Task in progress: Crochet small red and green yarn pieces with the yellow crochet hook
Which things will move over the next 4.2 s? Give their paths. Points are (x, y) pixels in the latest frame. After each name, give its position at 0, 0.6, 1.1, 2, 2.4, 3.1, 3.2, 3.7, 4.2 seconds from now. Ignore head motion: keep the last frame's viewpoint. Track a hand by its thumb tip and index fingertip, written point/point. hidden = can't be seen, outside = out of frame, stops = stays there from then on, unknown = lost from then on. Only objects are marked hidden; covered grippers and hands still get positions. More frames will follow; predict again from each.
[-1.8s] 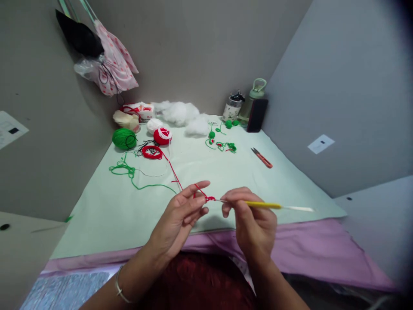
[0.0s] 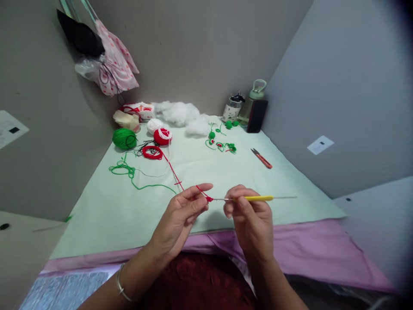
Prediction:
yellow crochet hook: (256, 198) (238, 233) (234, 229) (248, 242) (250, 210) (251, 206) (249, 208) (248, 201) (254, 198)
loose coil of red yarn: (152, 152) (152, 152) (152, 152) (153, 158) (154, 158) (154, 158) (154, 158) (155, 159) (157, 162)
left hand: (212, 198)/(211, 186) (212, 197)/(211, 185) (214, 200)/(204, 176) (209, 202)/(210, 185) (214, 203)/(212, 186) (215, 205)/(214, 188) (214, 202)/(212, 186) (210, 199)/(205, 179) (208, 200)/(208, 183)
right hand: (236, 196)/(229, 197) (216, 208)/(209, 202) (212, 205)/(204, 197) (219, 214)/(208, 208) (220, 204)/(210, 202) (223, 200)/(216, 199) (220, 203)/(211, 200) (223, 195)/(216, 196) (232, 199)/(221, 200)

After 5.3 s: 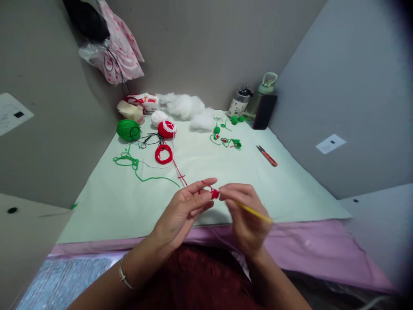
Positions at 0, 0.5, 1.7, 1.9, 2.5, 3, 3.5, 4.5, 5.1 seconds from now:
yellow crochet hook: (254, 213) (256, 202) (227, 236) (271, 203) (249, 224) (254, 200) (265, 190) (244, 195) (242, 194)
left hand: (216, 192)/(215, 181) (219, 195)/(218, 181) (216, 193)/(213, 174) (216, 193)/(217, 179) (221, 194)/(218, 179) (220, 196)/(215, 176) (215, 190)/(216, 179) (218, 196)/(215, 174) (214, 197)/(212, 173)
right hand: (227, 199)/(220, 194) (224, 198)/(217, 193) (217, 208)/(208, 201) (237, 196)/(228, 194) (221, 203)/(213, 196) (232, 193)/(225, 193) (240, 189)/(233, 189) (224, 193)/(228, 195) (223, 195)/(229, 196)

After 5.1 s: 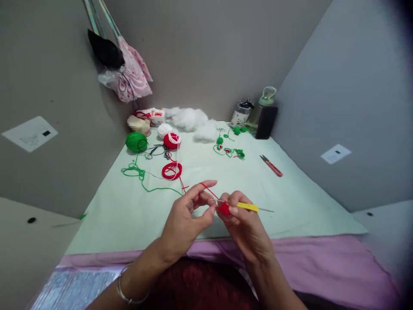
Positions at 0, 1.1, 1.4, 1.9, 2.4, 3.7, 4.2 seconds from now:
yellow crochet hook: (246, 206) (250, 230) (260, 218) (254, 237) (263, 238) (268, 213) (258, 213)
small red crochet piece: (223, 208) (220, 205) (220, 205) (216, 207) (213, 207) (218, 204) (222, 207)
left hand: (218, 209)/(216, 184) (219, 202)/(213, 185) (219, 203)/(213, 181) (218, 202)/(212, 181) (214, 203)/(210, 182) (219, 201)/(216, 185) (222, 206)/(221, 193)
right hand: (227, 207)/(233, 208) (224, 211)/(221, 208) (232, 206)/(225, 204) (224, 212)/(218, 205) (228, 218)/(217, 216) (238, 205)/(229, 202) (232, 206)/(223, 205)

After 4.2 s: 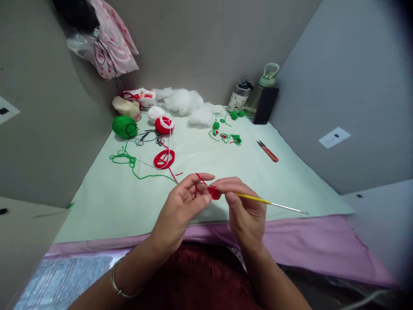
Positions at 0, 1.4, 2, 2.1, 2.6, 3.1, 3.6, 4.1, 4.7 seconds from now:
yellow crochet hook: (253, 198) (277, 182) (268, 195) (268, 195) (268, 200) (269, 203) (269, 204) (271, 206) (268, 201)
small red crochet piece: (215, 193) (197, 180) (205, 188) (206, 188) (206, 190) (205, 191) (206, 193) (205, 193) (208, 193)
left hand: (215, 192)/(214, 178) (204, 181)/(202, 168) (209, 185)/(207, 180) (210, 185)/(208, 182) (210, 186)/(209, 185) (209, 183)/(208, 186) (209, 184)/(209, 188) (209, 184)/(208, 190) (213, 190)/(210, 189)
right hand: (226, 191)/(217, 190) (250, 179)/(241, 181) (237, 187)/(230, 188) (237, 187)/(229, 188) (237, 192)/(229, 191) (237, 195)/(228, 195) (237, 195)/(227, 196) (237, 197)/(228, 198) (236, 193)/(229, 193)

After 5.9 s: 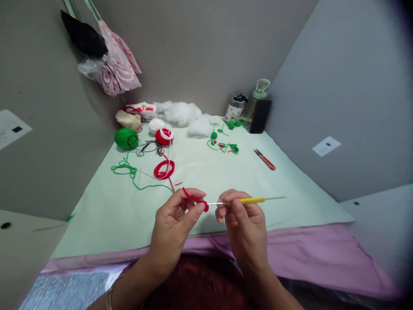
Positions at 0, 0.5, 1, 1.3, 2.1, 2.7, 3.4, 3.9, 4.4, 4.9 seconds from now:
yellow crochet hook: (248, 201) (244, 202) (246, 207) (239, 196) (258, 214) (261, 223) (253, 201) (251, 206) (236, 238) (255, 199)
small red crochet piece: (204, 205) (203, 211) (210, 209) (217, 209) (212, 213) (213, 204) (217, 203) (214, 203) (210, 205) (207, 206)
left hand: (206, 202)/(203, 197) (206, 211)/(203, 202) (214, 210)/(206, 195) (208, 211)/(194, 170) (165, 161)/(208, 165) (216, 205)/(208, 175) (211, 205)/(204, 177) (212, 200)/(207, 182) (212, 202)/(195, 170) (206, 197)/(201, 175)
right hand: (232, 197)/(225, 201) (230, 200)/(221, 206) (224, 204)/(213, 203) (232, 193)/(223, 199) (232, 209)/(223, 209) (231, 208)/(223, 206) (238, 195)/(230, 197) (232, 200)/(224, 201) (216, 208)/(209, 201) (234, 198)/(223, 201)

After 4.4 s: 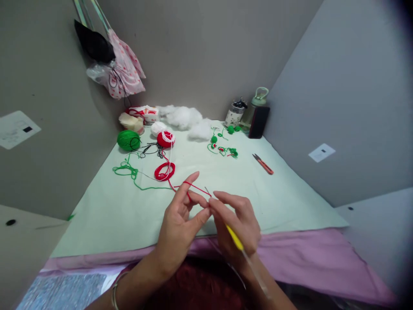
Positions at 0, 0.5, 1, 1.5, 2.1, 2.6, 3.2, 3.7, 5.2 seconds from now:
yellow crochet hook: (235, 239) (254, 201) (261, 228) (258, 244) (264, 237) (235, 262) (256, 220) (251, 221) (255, 226)
left hand: (213, 203)/(196, 173) (207, 199)/(202, 178) (209, 199)/(208, 184) (208, 199)/(200, 182) (208, 199)/(202, 180) (199, 200)/(202, 183) (203, 203)/(211, 189) (212, 208)/(215, 196) (207, 200)/(209, 182)
right hand: (216, 210)/(210, 202) (234, 200)/(223, 202) (226, 213)/(215, 207) (228, 219)/(218, 213) (231, 219)/(223, 215) (215, 230)/(206, 218) (231, 211)/(224, 209) (224, 213)/(215, 210) (228, 211)/(220, 209)

